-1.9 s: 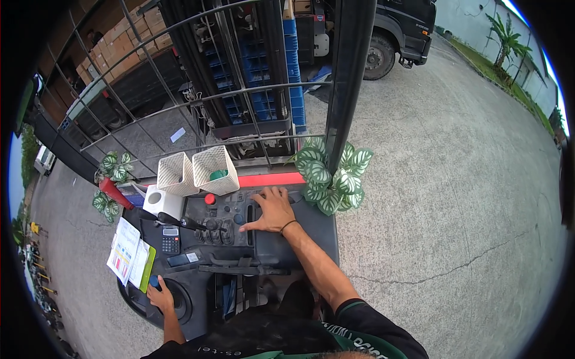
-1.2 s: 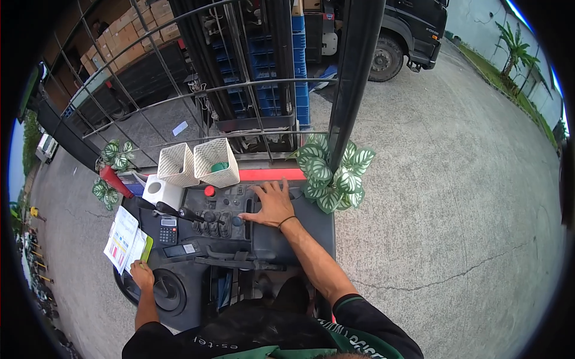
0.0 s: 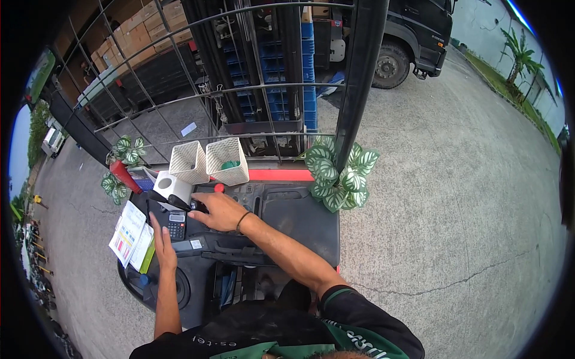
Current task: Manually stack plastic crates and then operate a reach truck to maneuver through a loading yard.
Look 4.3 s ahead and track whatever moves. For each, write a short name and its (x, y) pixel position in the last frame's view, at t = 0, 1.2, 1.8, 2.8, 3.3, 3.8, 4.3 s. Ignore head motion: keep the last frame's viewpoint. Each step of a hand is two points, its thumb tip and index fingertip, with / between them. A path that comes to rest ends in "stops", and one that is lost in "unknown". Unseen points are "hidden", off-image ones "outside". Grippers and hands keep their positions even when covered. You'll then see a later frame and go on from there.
red and black reach truck: (238, 224) (241, 218) (242, 218) (224, 224) (230, 225) (227, 229) (222, 239)
left hand: (158, 230)/(149, 218) (161, 255)/(149, 248) (152, 274)/(143, 276) (150, 215)/(143, 203) (159, 215)/(148, 202) (157, 216)/(149, 202) (150, 222)/(144, 206)
right hand: (193, 216)/(195, 201) (256, 204)/(267, 187) (252, 212)/(266, 188) (234, 221)/(251, 191) (240, 215)/(253, 190) (242, 225)/(251, 194) (226, 237)/(236, 201)

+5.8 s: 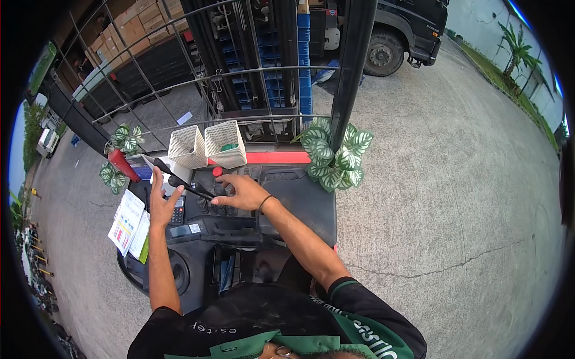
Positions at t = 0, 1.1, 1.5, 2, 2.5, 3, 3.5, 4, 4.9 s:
black steering wheel with blue knob: (170, 272) (170, 272) (162, 273) (155, 277) (157, 283) (165, 272) (168, 263) stops
long black control lever: (164, 167) (161, 181) (161, 181) (161, 181) (161, 181) (161, 181) (161, 181) (161, 181) (155, 144)
red and black reach truck: (235, 208) (222, 213) (206, 214) (185, 222) (177, 236) (204, 206) (239, 182) (242, 180) (185, 143)
left hand: (180, 186)/(156, 165) (162, 225)/(139, 221) (156, 246)/(151, 245) (163, 269)/(161, 274) (130, 292)/(130, 298) (138, 244)/(132, 245) (161, 258)/(158, 259) (146, 204)/(144, 202) (152, 107)/(148, 104)
right hand: (214, 205)/(219, 180) (196, 210)/(207, 195) (186, 238)/(190, 212) (175, 252)/(175, 222) (171, 267)/(169, 236) (189, 229)/(190, 197) (223, 197)/(221, 170) (225, 212)/(223, 179) (182, 149)/(186, 134)

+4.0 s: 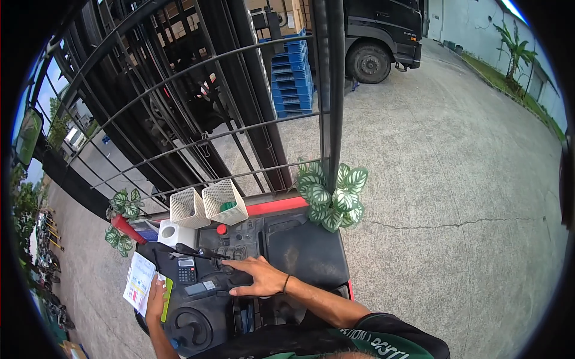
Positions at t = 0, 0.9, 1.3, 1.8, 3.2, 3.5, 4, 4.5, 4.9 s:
long black control lever: (167, 250) (153, 219) (141, 192) (165, 230) (161, 254) stops
red and black reach truck: (243, 262) (181, 222) (142, 206) (197, 252) (193, 264) (182, 270) (195, 262) (195, 256) (205, 252)
left hand: (159, 289)/(156, 284) (141, 188)/(136, 184) (124, 171)/(124, 166) (149, 209)/(145, 198) (158, 306)/(145, 296) (169, 321)/(154, 313) (180, 317)/(181, 324) (150, 315)/(152, 320) (171, 321)/(171, 325)
right hand: (234, 295)/(225, 262) (179, 230)/(179, 213) (140, 207)/(143, 193) (219, 247)/(229, 218) (208, 244)/(223, 228) (201, 247)/(206, 227) (201, 255)/(204, 221) (197, 242)/(205, 221) (206, 237)/(217, 215)

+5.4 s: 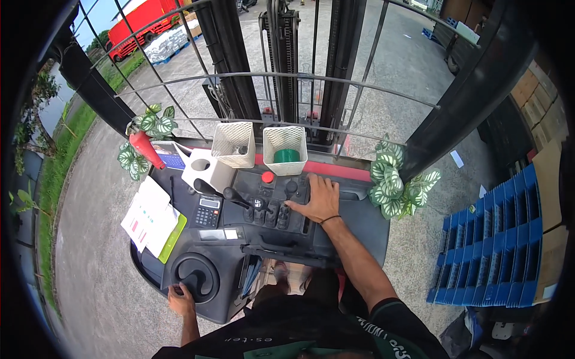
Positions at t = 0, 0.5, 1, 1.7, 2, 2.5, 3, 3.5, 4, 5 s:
black steering wheel with blue knob: (195, 277) (171, 297) (165, 315) (181, 295) (186, 294) (200, 273) (202, 270) (208, 285) (176, 287) (156, 300)
red and black reach truck: (268, 215) (234, 243) (228, 260) (244, 240) (255, 235) (274, 212) (276, 210) (281, 220) (239, 232) (215, 251)
left hand: (180, 284)/(178, 288) (167, 303)/(167, 306) (201, 294)/(196, 295) (161, 285)/(161, 289) (175, 298)/(175, 302) (191, 283)/(190, 288) (231, 265)/(227, 270) (231, 266)/(227, 273) (171, 245)/(171, 249) (179, 226)/(171, 204)
right hand: (287, 204)/(310, 176) (260, 231)/(280, 205) (256, 250)/(275, 237) (267, 229)/(280, 223) (276, 224)/(290, 215) (296, 202)/(321, 169) (308, 209)/(325, 181) (318, 220)/(329, 193) (279, 235)/(288, 211) (266, 240)/(273, 221)

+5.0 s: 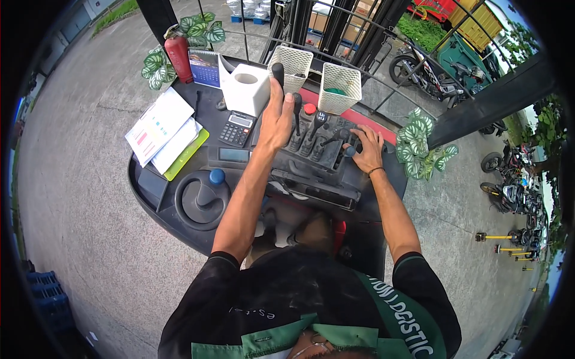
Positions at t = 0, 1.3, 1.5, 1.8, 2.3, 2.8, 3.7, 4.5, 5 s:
black steering wheel with blue knob: (202, 199) (223, 196) (224, 199) (227, 203) (230, 202) stops
long black control lever: (279, 79) (270, 91) (270, 91) (270, 91) (270, 91) (270, 91) (288, 105) (282, 111) (280, 119)
red and black reach truck: (296, 145) (320, 139) (325, 140) (331, 142) (340, 144) (349, 140) (386, 138) (377, 147) (375, 149)
left hand: (292, 95)/(271, 79) (199, 187)/(194, 192) (200, 188)/(195, 193) (201, 191)/(196, 195) (213, 184)/(200, 185) (329, 103)/(305, 80) (395, 124)/(372, 99) (385, 124)/(356, 115) (375, 134)/(359, 102)
right hand: (343, 149)/(352, 132) (362, 140)/(375, 126) (367, 142)/(380, 127) (372, 151)/(383, 132) (379, 147)/(390, 130) (386, 143)/(394, 130) (395, 142)/(403, 126) (391, 150)/(399, 134) (393, 148)/(398, 134)

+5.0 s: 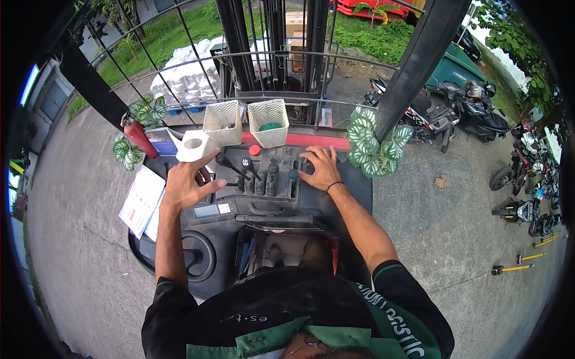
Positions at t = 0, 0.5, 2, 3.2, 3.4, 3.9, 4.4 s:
black steering wheel with blue knob: (191, 256) (191, 256) (195, 260) (195, 250) (201, 246) (196, 245) (207, 249)
long black control lever: (199, 180) (193, 186) (199, 154) stops
red and black reach truck: (259, 187) (257, 183) (262, 197) (267, 180) (274, 173) (268, 174) (278, 179)
left hand: (222, 186)/(216, 160) (210, 189)/(207, 156) (179, 257)/(172, 256) (176, 248)/(167, 254) (209, 271)/(196, 276) (176, 233)/(167, 239) (203, 223)/(191, 222)
right hand: (296, 172)/(302, 155) (272, 180)/(269, 164) (281, 218)/(273, 194) (285, 193)/(279, 166) (294, 176)/(291, 147) (293, 159)/(296, 144) (304, 179)/(316, 150)

